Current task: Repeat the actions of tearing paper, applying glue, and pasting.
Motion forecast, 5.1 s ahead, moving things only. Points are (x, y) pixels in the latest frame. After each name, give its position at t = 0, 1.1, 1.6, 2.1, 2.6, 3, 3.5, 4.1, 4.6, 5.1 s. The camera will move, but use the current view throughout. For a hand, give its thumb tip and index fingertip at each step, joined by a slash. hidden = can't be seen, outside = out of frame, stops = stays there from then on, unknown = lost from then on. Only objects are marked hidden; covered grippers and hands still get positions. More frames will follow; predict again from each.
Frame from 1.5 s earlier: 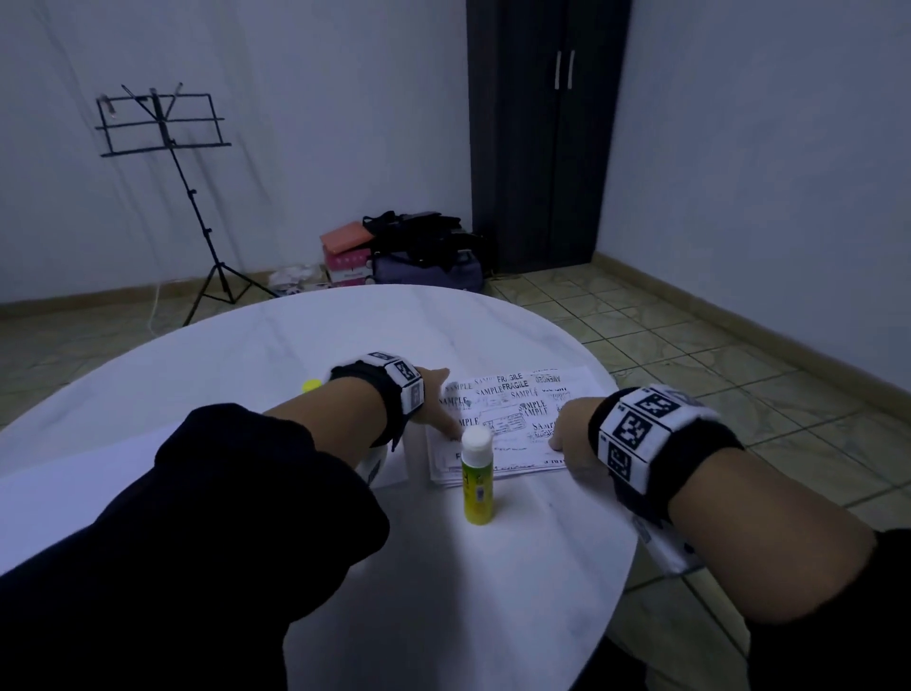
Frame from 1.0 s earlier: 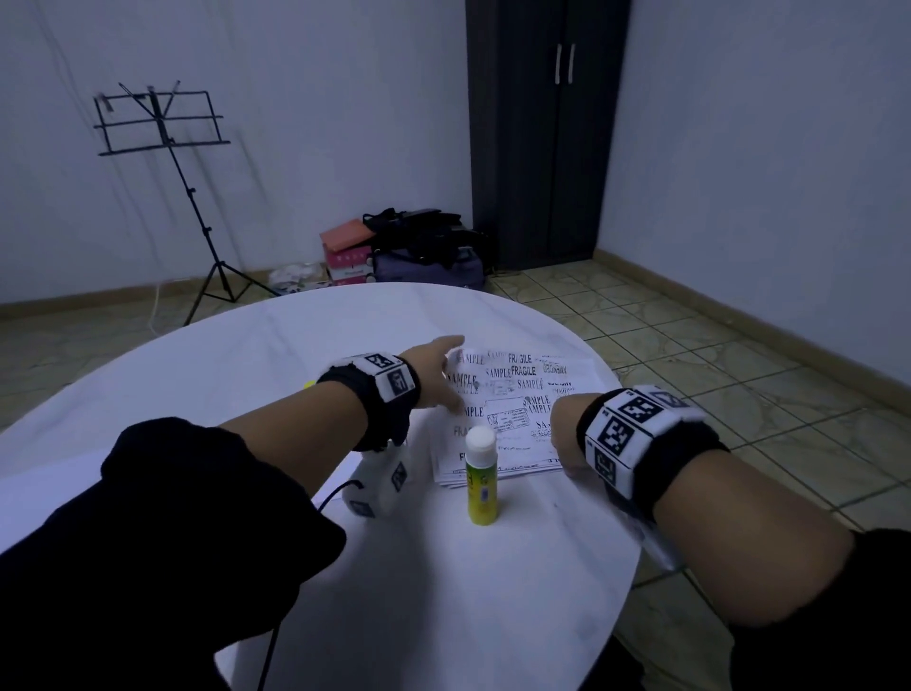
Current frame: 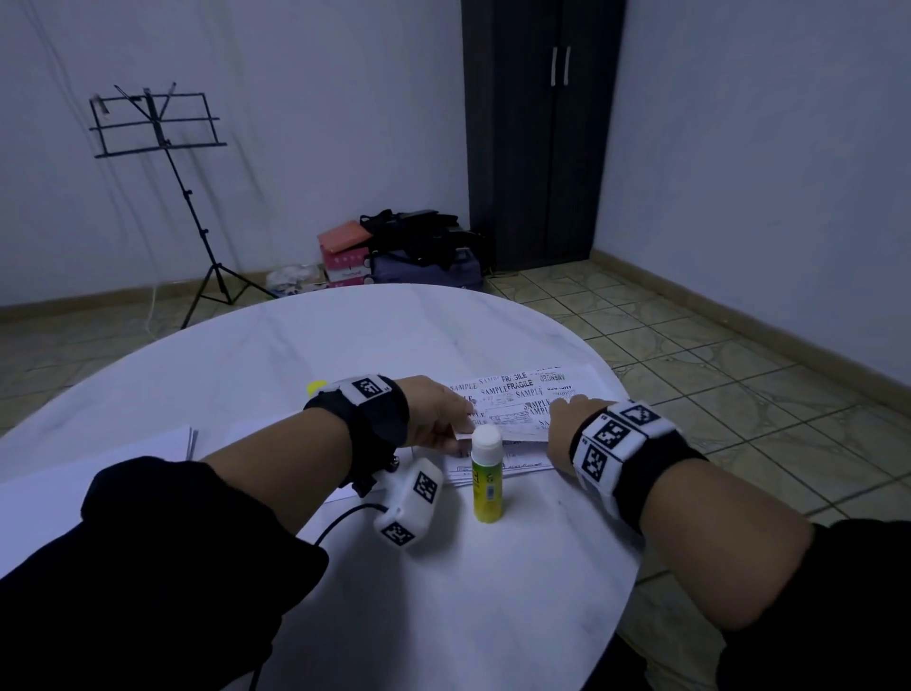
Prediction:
yellow glue stick: (487, 474) (495, 464) (444, 444) (224, 500) (343, 481) (285, 510) (161, 680) (422, 569) (406, 516) (442, 457)
printed sheet with FRAGILE stamps: (521, 403) (313, 553) (318, 612) (289, 625) (298, 613) (291, 624) (267, 669) (309, 616) (315, 609) (322, 604)
left hand: (462, 434)/(473, 417) (201, 612)/(240, 555) outside/(232, 594) outside/(243, 602) outside/(241, 601) outside/(216, 585) outside/(212, 626) outside/(239, 587) outside/(258, 558) outside/(233, 557)
right hand: (565, 446)/(562, 430) (477, 503)/(501, 492) (421, 471)/(444, 449) (181, 510)/(230, 507) (313, 482)/(347, 480) (255, 520)/(284, 530) outside/(165, 688) (393, 579)/(424, 574) (384, 519)/(418, 516) (450, 489)/(446, 454)

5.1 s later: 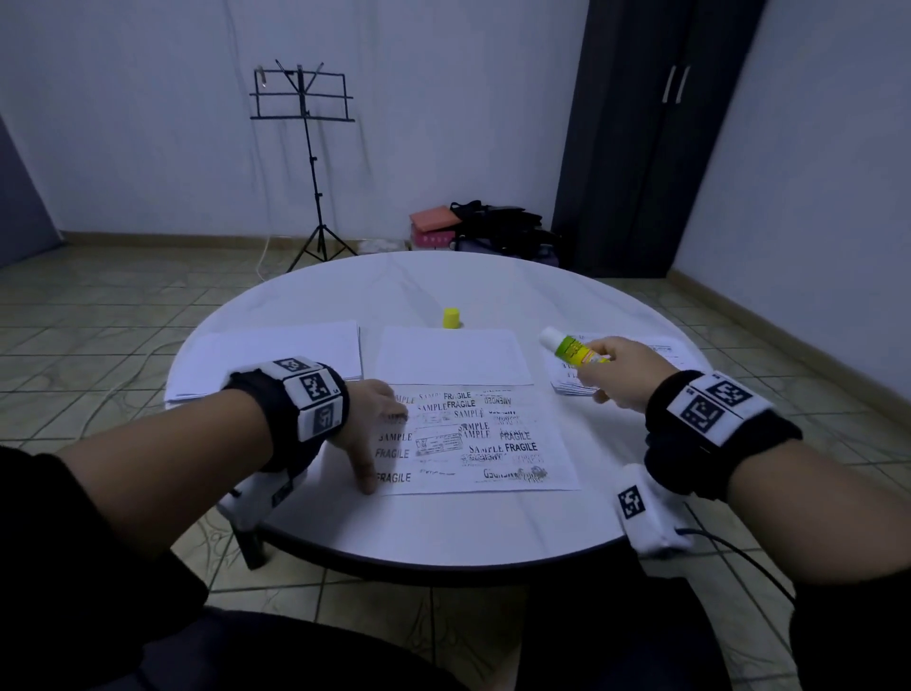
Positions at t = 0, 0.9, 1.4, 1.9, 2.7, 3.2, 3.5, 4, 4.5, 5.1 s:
yellow glue stick: (575, 352) (597, 380) stops
printed sheet with FRAGILE stamps: (470, 437) (470, 440) (424, 454) (424, 454) (424, 454) (424, 454) (424, 454) (424, 454) (424, 454) hidden
blank white sheet: (268, 353) (268, 353) (268, 353) (271, 359) (254, 347) (265, 337) (275, 331) (316, 327) (435, 384) (470, 433)
left hand: (373, 489)/(399, 404) (384, 491)/(397, 392) (259, 378)/(258, 348) (225, 381)/(212, 336) (221, 355)/(198, 367) (224, 335)/(224, 337) (221, 340)/(224, 339) (268, 330)/(255, 344) (369, 400)/(379, 345) (399, 464)/(392, 443)
right hand: (579, 374)/(575, 354) (583, 453)/(604, 440) (355, 394)/(382, 392) (309, 371)/(310, 369) (299, 382)/(316, 369) (281, 387)/(304, 371) (336, 336)/(348, 324) (385, 320)/(394, 312) (530, 433)/(533, 416) (559, 481)/(574, 466)

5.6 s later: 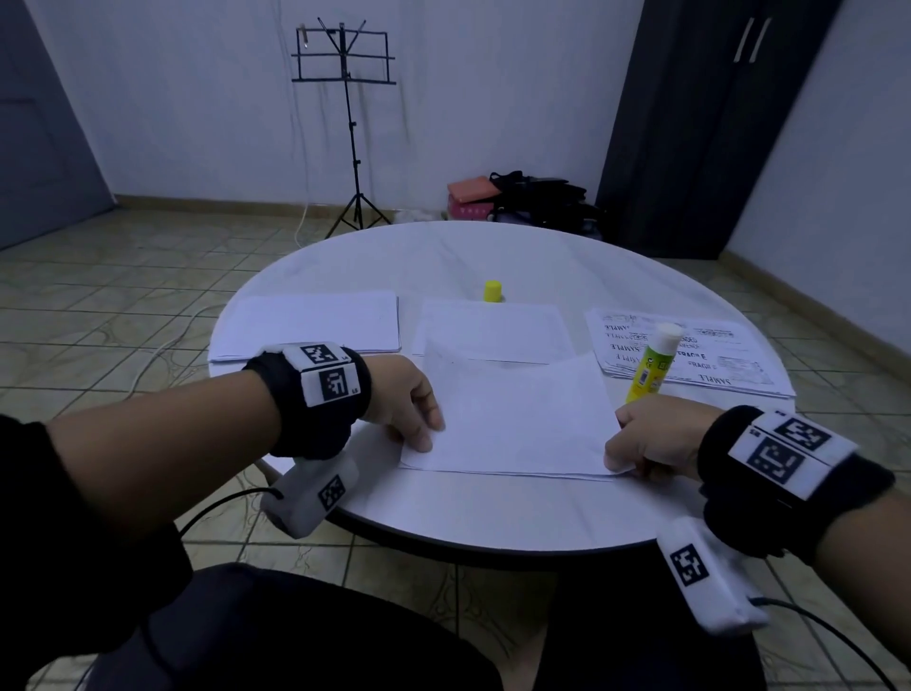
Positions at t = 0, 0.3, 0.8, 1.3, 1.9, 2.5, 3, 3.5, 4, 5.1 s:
blank white sheet: (515, 416) (514, 415) (514, 415) (517, 415) (515, 417) (523, 441) (522, 423) (487, 422) (486, 429) (495, 433)
left hand: (432, 446)/(439, 425) (427, 446)/(439, 424) (417, 460)/(439, 424) (415, 461)/(438, 425) (413, 460)/(433, 424) (602, 469)/(583, 395) (439, 462)/(454, 385) (397, 473)/(420, 384) (387, 477)/(411, 388) (422, 441)/(416, 352)
right hand: (616, 471)/(625, 454) (617, 472)/(626, 455) (619, 471)/(621, 452) (612, 477)/(627, 446) (612, 475)/(622, 411) (617, 478)/(601, 418) (617, 476)/(601, 419) (504, 456)/(489, 417) (522, 463)/(507, 386) (606, 489)/(567, 401)

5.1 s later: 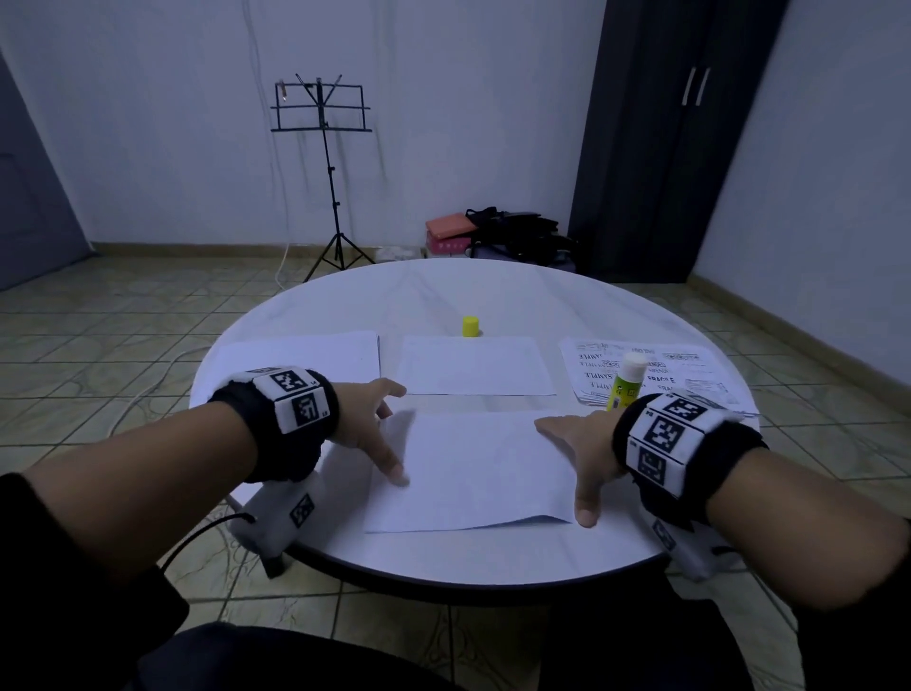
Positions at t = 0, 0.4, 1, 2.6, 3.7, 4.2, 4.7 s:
blank white sheet: (477, 467) (471, 463) (475, 464) (466, 362) (441, 338) stops
left hand: (406, 480)/(398, 390) (381, 485)/(392, 419) (379, 488)/(387, 406) (419, 388)/(403, 365) (597, 375)/(583, 372) (580, 383)/(575, 344) (598, 378)/(597, 328)
right hand: (586, 516)/(545, 430) (584, 519)/(556, 446) (583, 515)/(551, 444) (505, 385)/(526, 380) (688, 416)/(690, 425) unknown

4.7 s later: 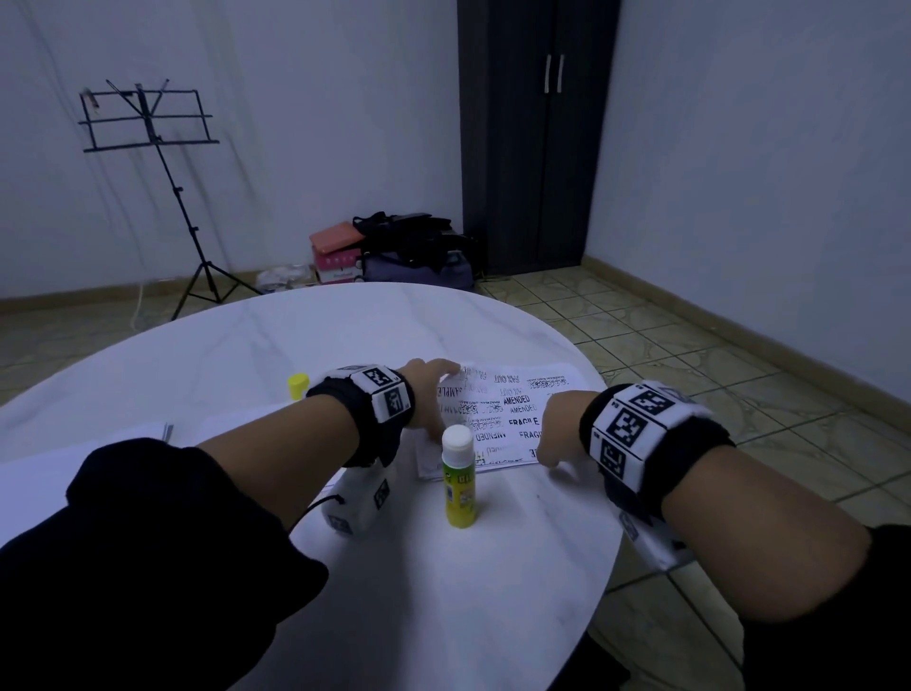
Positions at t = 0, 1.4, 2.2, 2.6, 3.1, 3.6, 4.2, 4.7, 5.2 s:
printed sheet with AMENDED stamps: (508, 416) (507, 415) (507, 402) (508, 395) (510, 391) (516, 393) (531, 387) (527, 372) (524, 375)
left hand: (451, 434)/(450, 367) (439, 439)/(460, 434) (447, 412)/(448, 412) (443, 409)/(441, 409) (440, 410)/(448, 404) (442, 422)/(447, 413) (446, 407)/(455, 408) (440, 427)/(447, 415) (437, 426)/(446, 414)
right hand: (547, 450)/(563, 448) (546, 457)/(560, 443) (452, 446)/(480, 413) (477, 441)/(493, 437) (493, 412)/(502, 415) (552, 436)/(547, 420) (516, 437)/(482, 427) (530, 458)/(518, 420) (551, 443)/(549, 437)

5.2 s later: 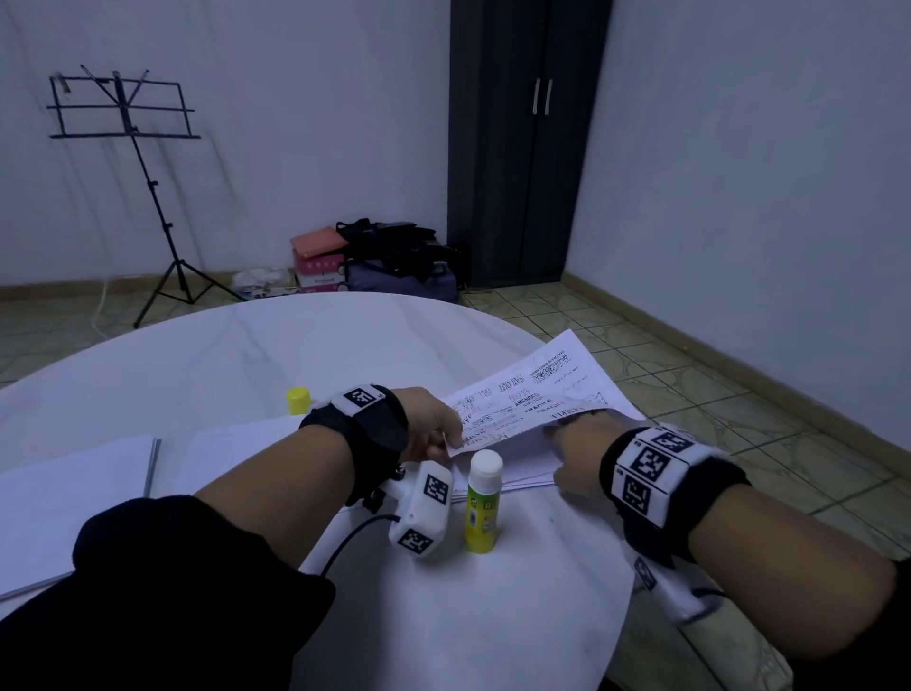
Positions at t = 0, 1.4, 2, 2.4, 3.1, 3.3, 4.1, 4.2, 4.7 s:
yellow glue stick: (483, 502) (483, 502) (484, 505) (475, 491) (191, 526) (165, 540) (206, 554) (139, 585) outside
printed sheet with AMENDED stamps: (534, 396) (469, 413) (325, 461) (299, 609) (269, 641) (248, 651) (288, 652) (259, 665) (269, 680)
left hand: (445, 446)/(453, 433) (374, 431)/(381, 415) (214, 485)/(229, 458) (148, 673)/(192, 584) outside outside/(217, 666) outside/(183, 597) outside/(160, 571) outside/(171, 595)
right hand: (561, 466)/(556, 459) (551, 471)/(549, 444) (489, 544)/(481, 504) (469, 505)/(470, 501) (154, 523)/(206, 529) (128, 542)/(189, 533) (174, 549)/(223, 568) (83, 594)/(164, 577) outside

